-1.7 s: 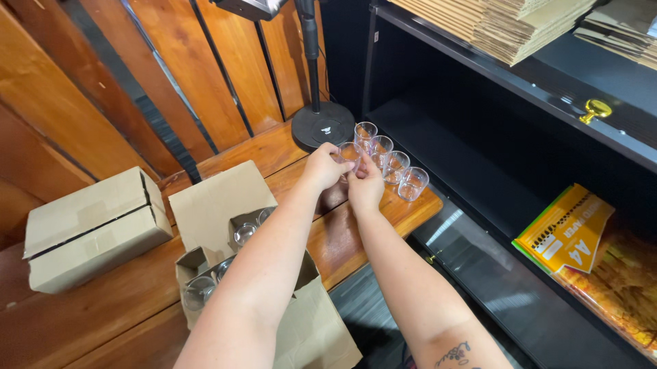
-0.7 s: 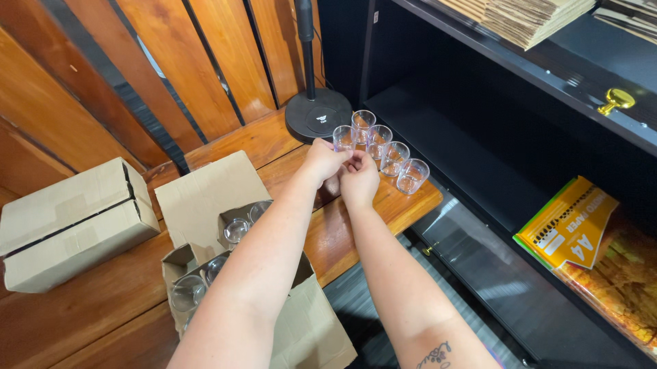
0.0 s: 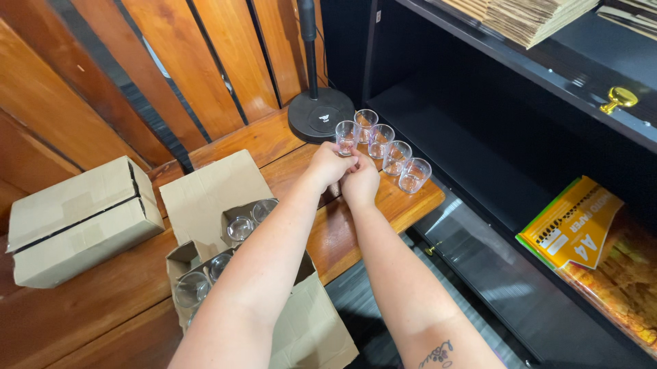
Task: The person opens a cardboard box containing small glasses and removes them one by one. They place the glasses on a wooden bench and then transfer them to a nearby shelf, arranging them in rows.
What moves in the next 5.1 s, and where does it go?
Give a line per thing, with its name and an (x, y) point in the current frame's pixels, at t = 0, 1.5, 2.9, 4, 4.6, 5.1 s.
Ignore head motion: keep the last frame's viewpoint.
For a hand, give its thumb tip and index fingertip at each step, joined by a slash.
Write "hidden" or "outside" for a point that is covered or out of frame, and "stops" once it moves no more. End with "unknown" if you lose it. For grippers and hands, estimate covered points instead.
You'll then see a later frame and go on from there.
small clear glass: (220, 266) (214, 268) (242, 234) (344, 194) (355, 161) (361, 152)
left hand: (359, 162)/(341, 151) (204, 282)/(199, 266) (226, 236)/(239, 231) (357, 210)/(336, 188) (363, 182)/(348, 159) (367, 175)/(353, 156)
right hand: (349, 160)/(351, 147) (223, 288)/(216, 257) (239, 254)/(250, 212) (347, 212)/(360, 191) (357, 179)/(368, 163) (360, 172)/(372, 158)

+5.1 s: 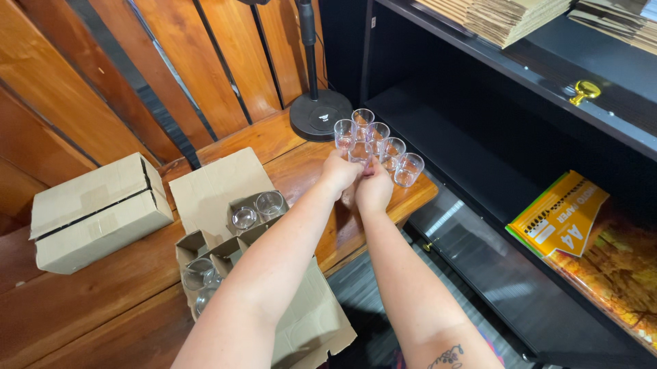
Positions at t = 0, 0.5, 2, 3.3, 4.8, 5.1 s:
small clear glass: (204, 300) (204, 300) (204, 300) (202, 304) (336, 194) (359, 184)
left hand: (365, 171)/(352, 154) (371, 170)/(360, 160) (194, 268)/(188, 256) (200, 321)/(193, 296) (343, 213)/(329, 190) (369, 201)/(349, 181)
right hand: (359, 170)/(370, 156) (355, 171)/(368, 155) (285, 211)/(287, 204) (217, 314)/(197, 293) (335, 211)/(348, 195) (357, 201)/(369, 187)

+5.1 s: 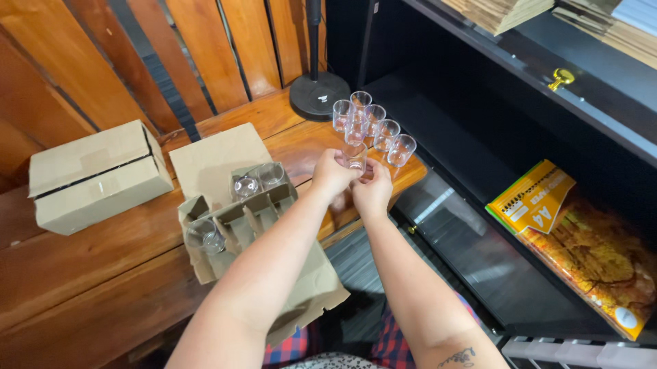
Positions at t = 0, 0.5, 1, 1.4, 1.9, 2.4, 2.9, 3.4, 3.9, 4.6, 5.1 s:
small clear glass: (354, 157) (359, 145) (363, 145) stops
small clear glass: (271, 175) (271, 175) (271, 175) (271, 175) (271, 175) (271, 175) (268, 170) (268, 168) (267, 166) (307, 137) (370, 150)
left hand: (363, 174)/(345, 156) (365, 164)/(351, 144) (372, 159)/(356, 145) (374, 158)/(359, 146) (372, 161)/(359, 149) (322, 168)/(316, 156) (258, 181)/(251, 166) (262, 179)/(256, 164) (270, 179)/(259, 160) (308, 155)/(300, 131) (375, 168)/(364, 150)
right hand: (353, 172)/(364, 159) (358, 157)/(366, 147) (362, 156)/(368, 145) (363, 153)/(369, 145) (361, 157)/(368, 149) (351, 163)/(359, 156) (281, 175)/(288, 156) (270, 180)/(276, 158) (272, 178)/(274, 157) (305, 152)/(318, 123) (372, 163)/(385, 146)

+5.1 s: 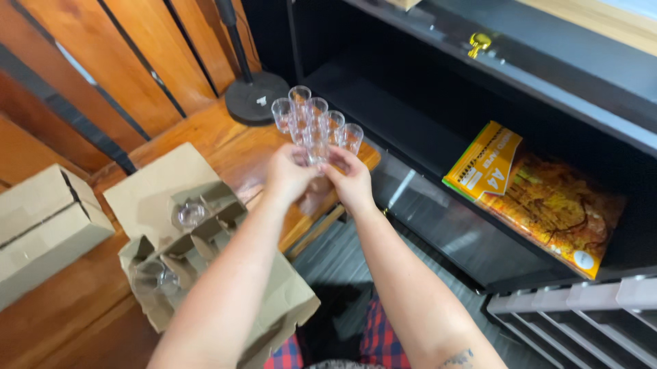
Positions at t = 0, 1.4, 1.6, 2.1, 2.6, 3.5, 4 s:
small clear glass: (314, 153) (330, 152) stops
left hand: (325, 170)/(310, 153) (335, 166)/(322, 161) (336, 166)/(323, 161) (338, 166)/(326, 164) (336, 174)/(326, 162) (166, 215)/(165, 208) (185, 225)/(181, 207)
right hand: (320, 165)/(331, 145) (338, 162)/(346, 152) (338, 162)/(346, 152) (340, 163)/(348, 153) (343, 158)/(350, 153) (268, 156)/(268, 159) (189, 219)/(194, 207)

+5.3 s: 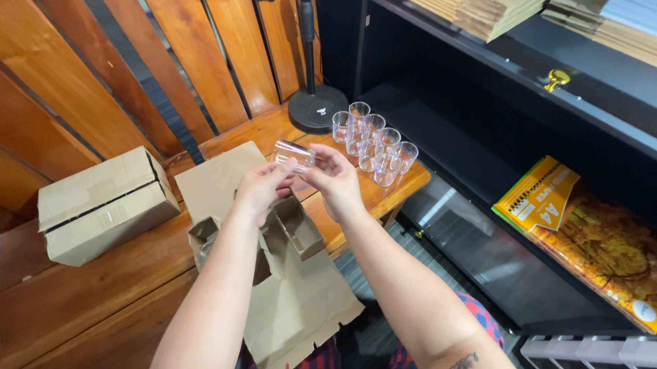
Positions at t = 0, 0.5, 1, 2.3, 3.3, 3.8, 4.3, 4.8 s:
small clear glass: (295, 156) (320, 155) (318, 145) (321, 134) stops
small clear glass: (219, 258) (219, 258) (219, 258) (219, 258) (219, 255) (217, 256) (217, 250) (287, 175)
left hand: (297, 158)/(294, 167) (330, 171)/(315, 152) (326, 157)/(313, 142) (333, 140)/(314, 140) (222, 268)/(204, 251) (219, 274)/(202, 253) (216, 271)/(199, 240) (289, 188)/(272, 161)
right hand: (298, 172)/(312, 147) (327, 177)/(339, 160) (322, 176)/(331, 146) (333, 161)/(333, 138) (249, 233)/(242, 224) (232, 270)/(228, 238) (220, 271)/(225, 237) (287, 188)/(298, 156)

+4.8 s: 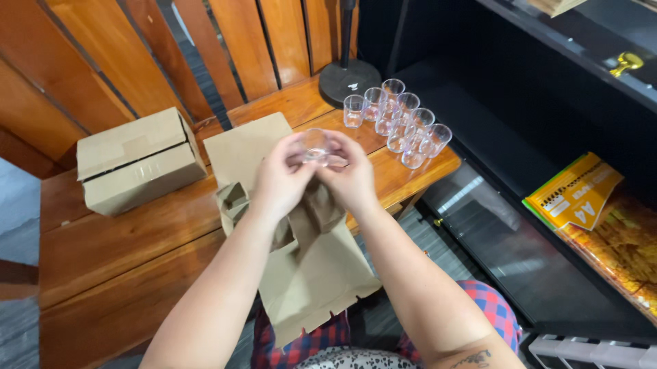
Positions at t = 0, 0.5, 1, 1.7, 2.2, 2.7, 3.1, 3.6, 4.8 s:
small clear glass: (314, 150) (359, 138) (362, 133) (367, 127) (362, 128) stops
open cardboard box with dividers: (285, 210) (285, 210) (285, 210) (285, 210) (285, 210) (281, 213) (276, 214) (271, 218) (274, 228)
left hand: (316, 164)/(301, 134) (366, 149)/(354, 132) (371, 140)/(357, 126) (378, 142)/(370, 130) (290, 148)/(300, 129) (259, 185)/(269, 161) (253, 187)/(256, 171) (223, 315)/(246, 292) (246, 276)/(230, 267)
right hand: (314, 164)/(328, 131) (361, 149)/(377, 133) (358, 154)/(377, 132) (358, 152)/(381, 130) (371, 148)/(375, 141) (350, 210)/(350, 195) (371, 258)/(356, 229) (369, 282)/(346, 272) (339, 240)/(338, 216)

